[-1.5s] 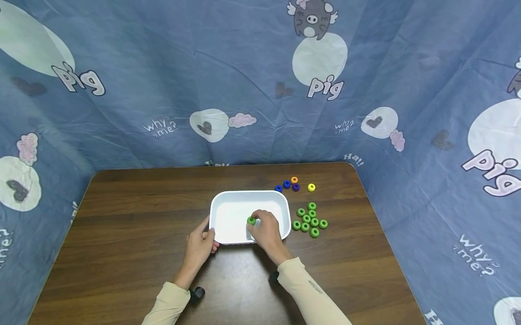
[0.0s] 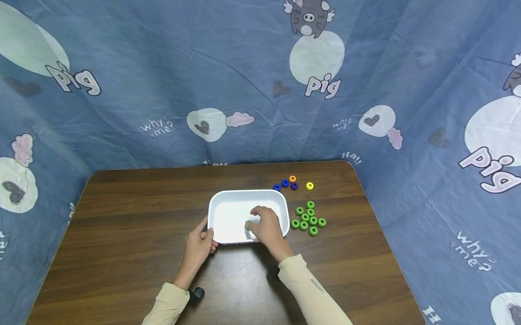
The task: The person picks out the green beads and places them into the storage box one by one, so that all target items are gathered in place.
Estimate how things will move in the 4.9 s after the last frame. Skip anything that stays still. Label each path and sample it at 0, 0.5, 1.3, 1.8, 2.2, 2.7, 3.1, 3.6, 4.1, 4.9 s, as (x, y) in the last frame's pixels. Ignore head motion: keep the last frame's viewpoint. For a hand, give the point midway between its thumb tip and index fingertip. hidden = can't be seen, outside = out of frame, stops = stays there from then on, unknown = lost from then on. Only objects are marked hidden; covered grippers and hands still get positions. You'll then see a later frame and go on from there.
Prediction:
green bead: (313, 231) (313, 230) (314, 229) (313, 229) (313, 230) (313, 230) (312, 225) (299, 214) (270, 216) (260, 221)
right hand: (243, 217) (293, 214) (305, 227) (304, 228) (304, 228) (304, 228) (303, 223) (290, 213) (262, 215) (251, 220)

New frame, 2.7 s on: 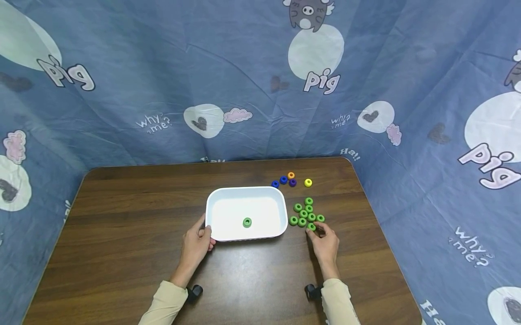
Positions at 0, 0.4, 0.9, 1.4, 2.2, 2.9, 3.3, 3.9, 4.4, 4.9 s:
green bead: (312, 227) (310, 222) (298, 211) (269, 213) (258, 218) (255, 219) stops
right hand: (302, 225) (301, 220) (289, 210) (261, 213) (250, 218) (247, 220) (246, 220) (247, 216) (279, 205) (299, 219)

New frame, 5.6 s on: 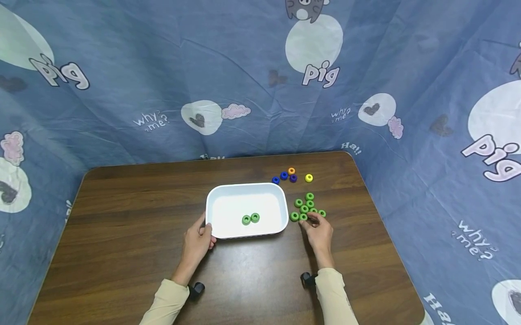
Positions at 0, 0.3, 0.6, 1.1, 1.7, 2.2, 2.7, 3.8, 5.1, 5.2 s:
green bead: (304, 217) (303, 217) (303, 218) (303, 218) (303, 218) (308, 215) (304, 206) (265, 211) (259, 216) (259, 216)
right hand: (296, 216) (295, 216) (294, 216) (294, 216) (294, 217) (299, 214) (295, 205) (257, 211) (253, 215) (253, 215)

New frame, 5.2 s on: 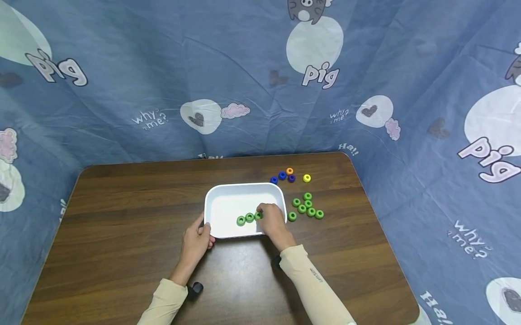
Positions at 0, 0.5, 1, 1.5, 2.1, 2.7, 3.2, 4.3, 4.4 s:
green bead: (292, 216) (292, 216) (292, 216) (292, 216) (293, 216) (293, 215) (293, 215) (296, 202) (294, 201)
right hand: (252, 215) (250, 214) (269, 199) (286, 211) (285, 214) (284, 214) (284, 213) (289, 202) (287, 201)

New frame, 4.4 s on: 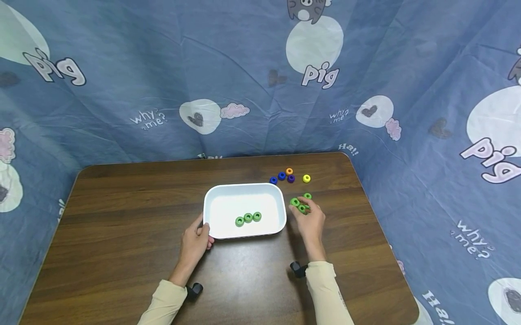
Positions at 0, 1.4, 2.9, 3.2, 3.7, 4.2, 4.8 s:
green bead: (294, 201) (254, 207) stops
right hand: (286, 201) (245, 205) (246, 205) (257, 195) (301, 197) (311, 211) (309, 212)

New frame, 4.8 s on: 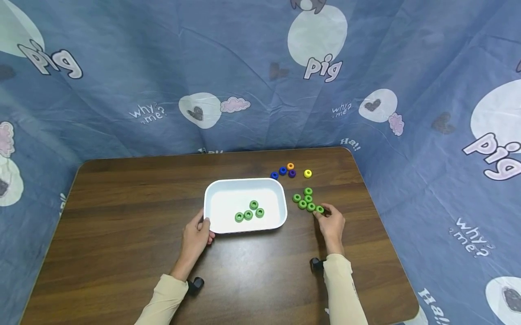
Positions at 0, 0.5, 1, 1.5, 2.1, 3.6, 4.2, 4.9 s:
green bead: (320, 209) (320, 210) (321, 211) (323, 207) (298, 192) (243, 204) stops
right hand: (309, 207) (309, 208) (310, 209) (313, 205) (288, 192) (233, 203) stops

